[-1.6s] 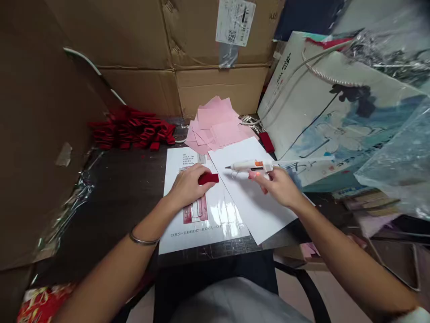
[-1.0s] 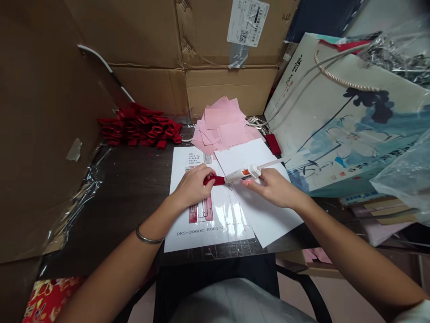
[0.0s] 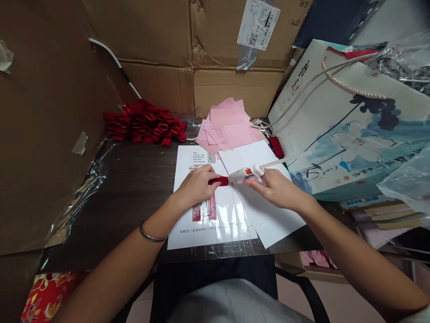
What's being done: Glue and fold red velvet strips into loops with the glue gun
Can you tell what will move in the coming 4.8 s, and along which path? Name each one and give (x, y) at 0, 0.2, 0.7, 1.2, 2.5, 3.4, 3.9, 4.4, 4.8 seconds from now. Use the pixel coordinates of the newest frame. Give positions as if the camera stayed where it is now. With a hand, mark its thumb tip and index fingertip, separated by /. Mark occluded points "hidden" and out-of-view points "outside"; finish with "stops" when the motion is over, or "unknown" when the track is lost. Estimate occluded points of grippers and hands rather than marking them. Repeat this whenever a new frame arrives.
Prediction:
white hot glue gun with orange trigger: (248, 173) (248, 173) (247, 172) (259, 174) (276, 159) stops
red velvet strip: (218, 181) (219, 181) (219, 181) (219, 180) (230, 180) (234, 184) (233, 185) (230, 186) (229, 185)
left hand: (220, 181)/(223, 181) (220, 181)/(224, 180) (220, 181)/(223, 180) (219, 180)/(223, 179) (228, 186)/(236, 174) (232, 193)/(240, 175) (229, 189)/(236, 182) stops
right hand: (246, 181)/(261, 188) (247, 180)/(258, 187) (247, 180)/(250, 185) (254, 182)/(251, 184) (247, 187)/(245, 173) (240, 184)/(237, 185) (239, 185)/(235, 185) stops

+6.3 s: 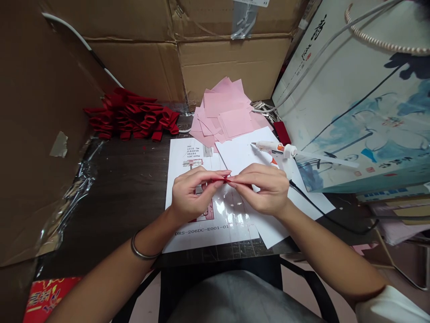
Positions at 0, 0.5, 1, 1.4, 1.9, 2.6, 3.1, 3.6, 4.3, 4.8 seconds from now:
red velvet strip: (225, 180) (227, 182) (226, 180) (224, 185) (223, 184) (223, 185) (222, 185) (222, 180) (223, 184) (222, 194)
left hand: (222, 182)/(226, 180) (222, 183)/(228, 179) (222, 184)/(228, 181) (220, 181)/(226, 177) (219, 178)/(226, 177) (220, 179)/(225, 172) (221, 178)/(225, 171) (218, 173)/(219, 177) (221, 179)/(224, 157) (221, 181)/(240, 164)
right hand: (234, 182)/(227, 184) (231, 183)/(227, 180) (231, 181)/(227, 181) (231, 182)/(227, 182) (229, 183)/(225, 180) (230, 178)/(225, 178) (226, 181)/(224, 183) (227, 177)/(225, 177) (224, 183)/(220, 180) (222, 193)/(214, 194)

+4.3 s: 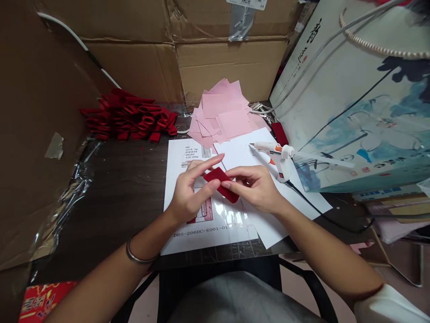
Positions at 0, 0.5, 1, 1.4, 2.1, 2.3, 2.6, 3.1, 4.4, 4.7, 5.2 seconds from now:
red velvet strip: (222, 185) (221, 195) (220, 188) (216, 189) (218, 189) (219, 195) (222, 198) (218, 196) (223, 191) (221, 182) (219, 187)
left hand: (220, 180)/(223, 158) (220, 182)/(239, 165) (222, 190)/(240, 168) (229, 202)/(237, 167) (213, 175)/(230, 172) (219, 178)/(231, 189) (226, 183)/(231, 199) (224, 183)/(226, 201) (215, 170)/(229, 168) (211, 169)/(222, 158) (211, 168)/(225, 171)
right hand: (223, 184)/(218, 181) (221, 193)/(213, 194) (223, 189)/(217, 190) (223, 188)/(216, 187) (223, 184)/(224, 184) (229, 179)/(225, 176) (226, 180)/(222, 180) (228, 182)/(219, 183) (223, 181)/(225, 182) (219, 192)/(224, 206) (217, 199)/(220, 211)

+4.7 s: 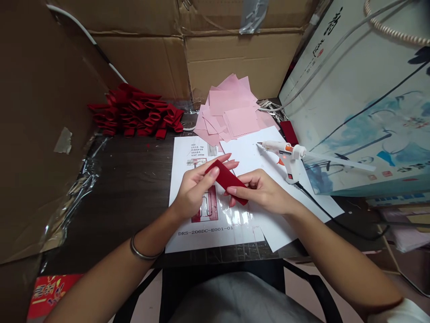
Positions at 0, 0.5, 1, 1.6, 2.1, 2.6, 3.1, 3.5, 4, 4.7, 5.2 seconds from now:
red velvet strip: (228, 181) (226, 186) (226, 181) (221, 184) (221, 184) (230, 168) (228, 181) (226, 182) (224, 178) (241, 168) (240, 168)
left hand: (218, 168)/(229, 156) (218, 166)/(232, 170) (213, 162)/(226, 157) (216, 166)/(238, 163) (218, 168)/(240, 164) (196, 161)/(202, 133) (217, 176)/(228, 150) (218, 173)/(225, 146) (221, 171)/(211, 137) (227, 177)/(226, 170) (226, 174)/(225, 169)
right hand: (226, 192)/(230, 207) (224, 199)/(227, 211) (225, 191)/(224, 203) (223, 193)/(225, 210) (223, 192)/(226, 210) (232, 174)/(225, 186) (227, 187)/(223, 199) (227, 183)/(230, 207) (228, 181)/(228, 203) (254, 168)/(236, 155) (246, 161)/(239, 153)

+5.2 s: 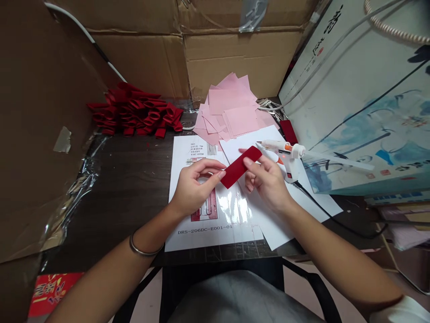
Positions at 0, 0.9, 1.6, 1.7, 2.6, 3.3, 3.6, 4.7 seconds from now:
red velvet strip: (240, 167) (244, 163) (245, 162) (245, 161) (231, 167) (228, 164) (232, 162) (219, 176)
left hand: (225, 173)/(224, 168) (228, 178)/(234, 180) (230, 178)/(235, 180) (230, 178)/(235, 181) (219, 163)/(216, 158) (215, 156)/(214, 156) (210, 158)/(213, 148) (210, 156)/(214, 159)
right hand: (245, 160)/(239, 152) (234, 170)/(247, 191) (234, 171)/(243, 186) (236, 169)/(244, 182) (238, 165)/(238, 168) (246, 158)/(237, 165) (248, 155)/(246, 170) (229, 183)/(223, 181)

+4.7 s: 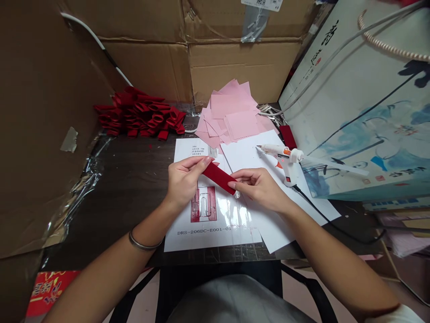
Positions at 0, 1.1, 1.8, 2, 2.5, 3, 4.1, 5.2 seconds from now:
red velvet strip: (220, 178) (220, 181) (223, 183) (222, 183) (217, 185) (220, 195) (219, 191) (229, 173)
left hand: (211, 158)/(214, 161) (228, 181)/(230, 182) (225, 183)/(229, 184) (225, 182)/(229, 184) (227, 184)/(228, 186) (231, 199)/(230, 204) (229, 181)/(228, 185) (218, 162)/(223, 170)
right hand: (229, 184)/(224, 182) (232, 179)/(231, 179) (234, 183)/(232, 183) (235, 183)/(232, 183) (234, 185)/(232, 186) (237, 197)/(232, 202) (236, 181)/(241, 183) (249, 170)/(234, 165)

